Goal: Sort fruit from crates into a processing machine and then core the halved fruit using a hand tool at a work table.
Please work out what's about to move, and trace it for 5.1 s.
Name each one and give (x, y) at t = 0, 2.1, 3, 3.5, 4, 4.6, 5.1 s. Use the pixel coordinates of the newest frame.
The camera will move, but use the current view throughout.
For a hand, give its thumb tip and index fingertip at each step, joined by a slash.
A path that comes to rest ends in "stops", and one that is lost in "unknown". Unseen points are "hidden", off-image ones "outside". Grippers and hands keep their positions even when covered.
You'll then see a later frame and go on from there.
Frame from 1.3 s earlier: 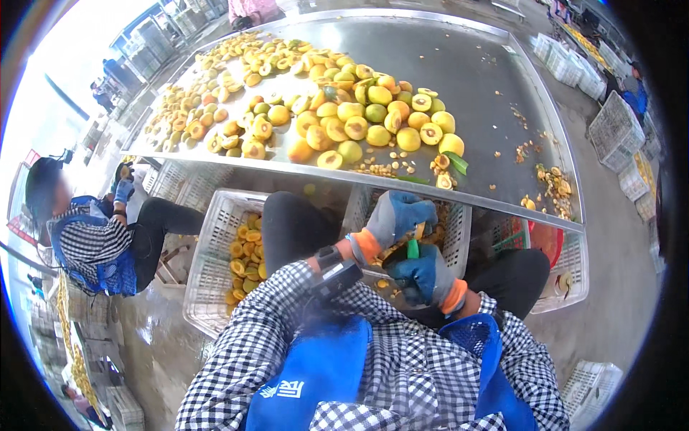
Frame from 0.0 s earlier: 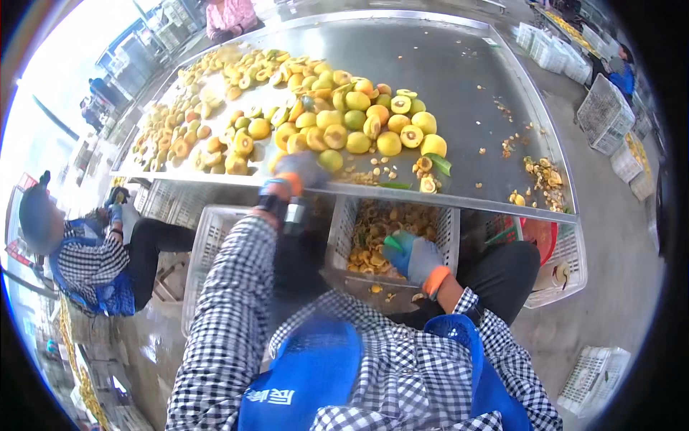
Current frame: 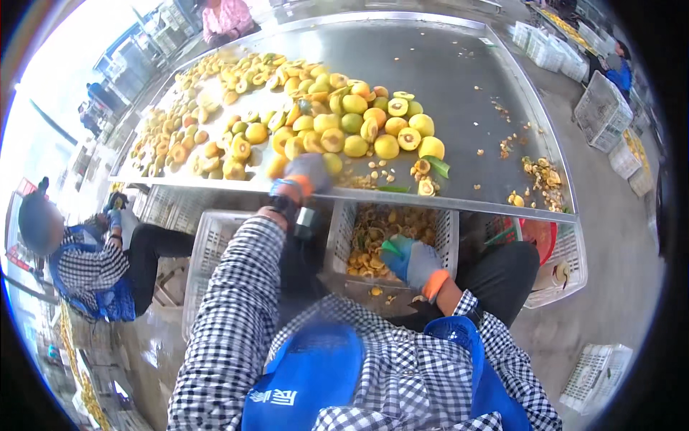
green-handled coring tool: (390, 247) (399, 205) (387, 222) (390, 233) (386, 235) (389, 253) (389, 270)
yellow peach half: (313, 172) (381, 192) (379, 213) (387, 217) (385, 218) (389, 234) (394, 243)
left hand: (319, 176)/(309, 169) (368, 179)/(390, 174) (372, 185)/(383, 202) (386, 196)/(395, 208) (386, 191)/(395, 204) (395, 205)/(398, 221) (406, 216)/(407, 233)
right hand: (385, 254)/(387, 242) (398, 221)/(399, 216) (384, 239)/(383, 230) (378, 273)/(376, 246) (373, 273)/(370, 244) (371, 278)/(367, 274) (390, 255)/(371, 280)

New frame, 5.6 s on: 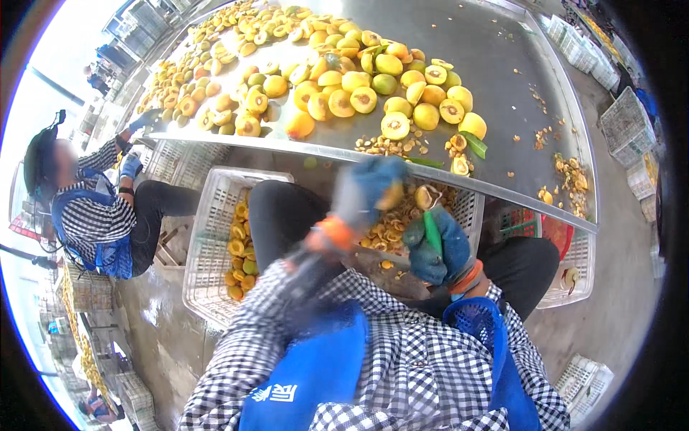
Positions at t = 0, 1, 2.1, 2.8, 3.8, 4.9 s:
green-handled coring tool: (431, 224) (393, 169) (409, 203) (404, 203) (415, 244) (431, 233)
yellow peach half: (320, 106) (373, 163) (386, 200) (400, 183) (425, 196) hidden
left hand: (394, 166)/(398, 165) (383, 161)/(387, 132) (398, 208)/(405, 184) (401, 168)/(396, 152) (434, 182)/(433, 174) (269, 161)/(263, 152)
right hand: (436, 206)/(413, 240) (396, 183)/(405, 177) (410, 208)/(415, 205) (402, 210)/(403, 206) (428, 213)/(398, 237) (424, 240)/(435, 237)

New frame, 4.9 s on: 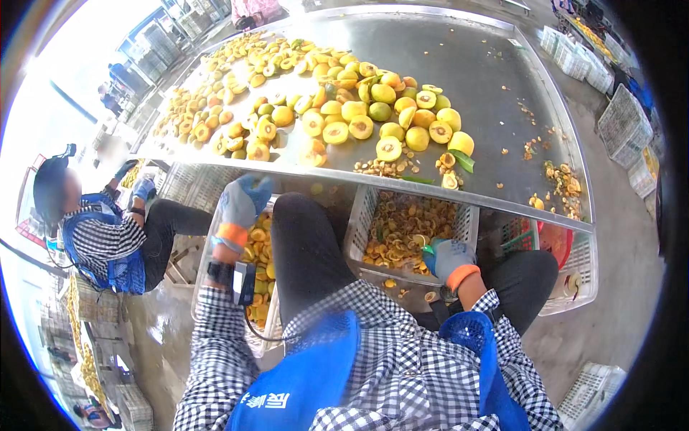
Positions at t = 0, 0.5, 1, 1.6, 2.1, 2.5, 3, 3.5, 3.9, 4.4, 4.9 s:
green-handled coring tool: (427, 249) (399, 214) (399, 191) (397, 214) (397, 251) (408, 235) (411, 236) (410, 260) (406, 245) (398, 253) (405, 250)
orange peach half: (313, 153) (336, 149) (395, 184) (399, 204) (408, 223) (423, 215) (423, 212) (416, 226) (426, 222) (418, 225) (424, 226)
left hand: (273, 183)/(267, 175) (336, 148)/(332, 141) (395, 177)/(393, 160) (397, 162)/(402, 184) (402, 191)/(407, 196) (421, 179)/(412, 194) (418, 175)/(413, 190) (427, 200)/(421, 210) (428, 190)/(425, 199) (406, 186)/(407, 204) (417, 187)/(418, 193)
right hand: (421, 256)/(431, 253) (396, 225)/(397, 223) (402, 197)/(407, 202) (397, 221)/(395, 225) (397, 244)/(384, 249) (397, 249)/(388, 245) (403, 242)/(394, 230) (410, 235)/(389, 258) (412, 233)/(393, 254) (400, 234)/(383, 259) (409, 233)/(384, 254)

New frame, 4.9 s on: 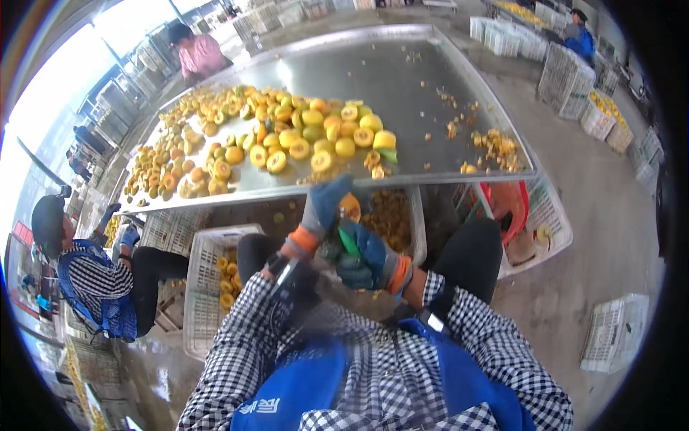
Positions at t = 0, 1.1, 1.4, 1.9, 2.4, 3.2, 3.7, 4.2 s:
green-handled coring tool: (348, 239) (352, 227) (357, 232) (385, 263) (391, 267) (389, 272) (387, 276) (324, 241)
orange peach half: (349, 209) (330, 217) (331, 220) hidden hidden hidden hidden hidden
greenish peach half: (279, 218) (279, 218) (279, 218) (279, 218) hidden hidden hidden (244, 226)
left hand: (347, 185)/(351, 192) (336, 226)/(342, 207) (325, 223)/(334, 208) (270, 245)/(266, 240) (272, 251)/(273, 244) (260, 238)/(257, 229) (246, 236)/(240, 228) (244, 224)/(240, 208)
right hand: (347, 224)/(330, 247) (348, 231)/(357, 234) (352, 238)/(362, 238) (381, 270)/(389, 268) (384, 275)/(392, 273) (378, 282)/(384, 268) (383, 286)/(387, 279) (329, 255)/(328, 244)

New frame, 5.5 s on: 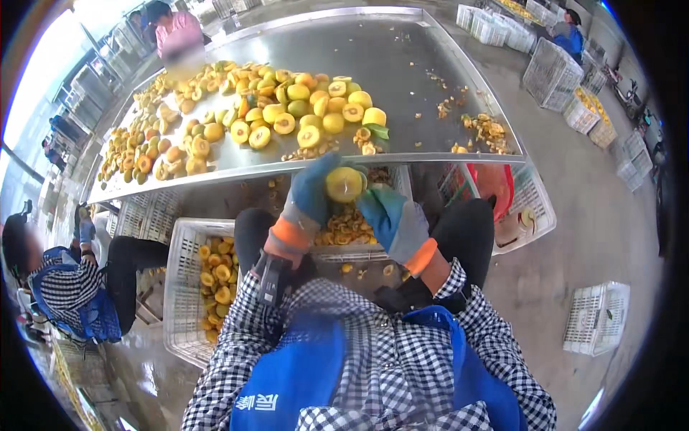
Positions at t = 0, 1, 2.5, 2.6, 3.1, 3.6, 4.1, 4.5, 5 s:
green-handled coring tool: (363, 194) (358, 212) (351, 245) (348, 241) (370, 223) (368, 211) (363, 177) (351, 194) (344, 203)
greenish peach half: (344, 184) (353, 197) (351, 220) (352, 213) hidden hidden hidden hidden hidden
yellow peach half: (259, 137) (259, 137) (259, 137) (259, 137) (259, 137) (274, 144) (323, 184) (334, 179) (335, 183)
left hand: (350, 188)/(348, 165) (359, 194)/(359, 185) (361, 207)/(363, 218) (357, 193)/(363, 205) (243, 182)/(235, 179) (302, 152)/(295, 143) (310, 164)/(324, 164) (318, 157)/(342, 166) (325, 167)/(340, 176)
right hand: (365, 200)/(370, 199) (359, 220)/(360, 220) (348, 236)/(334, 256) (349, 227)/(334, 256) (364, 232)/(369, 227) (365, 224)/(365, 215) (352, 189)/(354, 169) (349, 202)/(355, 199) (345, 205)/(346, 205)

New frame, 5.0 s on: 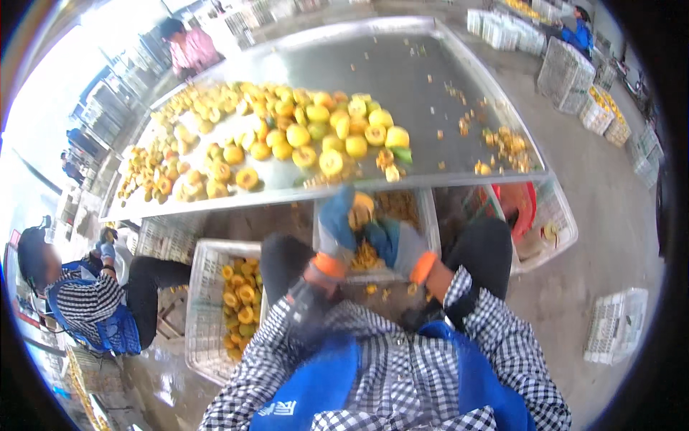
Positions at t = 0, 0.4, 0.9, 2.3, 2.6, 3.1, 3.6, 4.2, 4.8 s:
green-handled coring tool: (368, 226) (356, 232) (370, 241) (376, 250) (372, 239) (355, 228) (355, 235) (371, 256) (401, 227)
yellow peach half: (360, 211) (357, 221) (374, 223) hidden hidden hidden hidden hidden hidden
yellow peach half: (247, 179) (247, 179) (247, 179) (244, 177) (272, 176) (336, 223) (353, 216) (361, 225) hidden
left hand: (348, 191)/(363, 199) (365, 209)/(365, 205) (373, 212)/(376, 212) (247, 177)/(239, 167) (286, 171)/(285, 164) (343, 201)/(347, 193) (340, 194)/(355, 196) (368, 197)/(379, 204) (263, 215)/(263, 216)
right hand: (369, 230)/(370, 228) (360, 237)/(355, 249) (367, 240)/(355, 256) (373, 265)/(374, 254) (371, 248)/(368, 239) (358, 236)/(362, 229) (355, 245)/(354, 246) (366, 242)/(348, 250) (390, 233)/(395, 235)

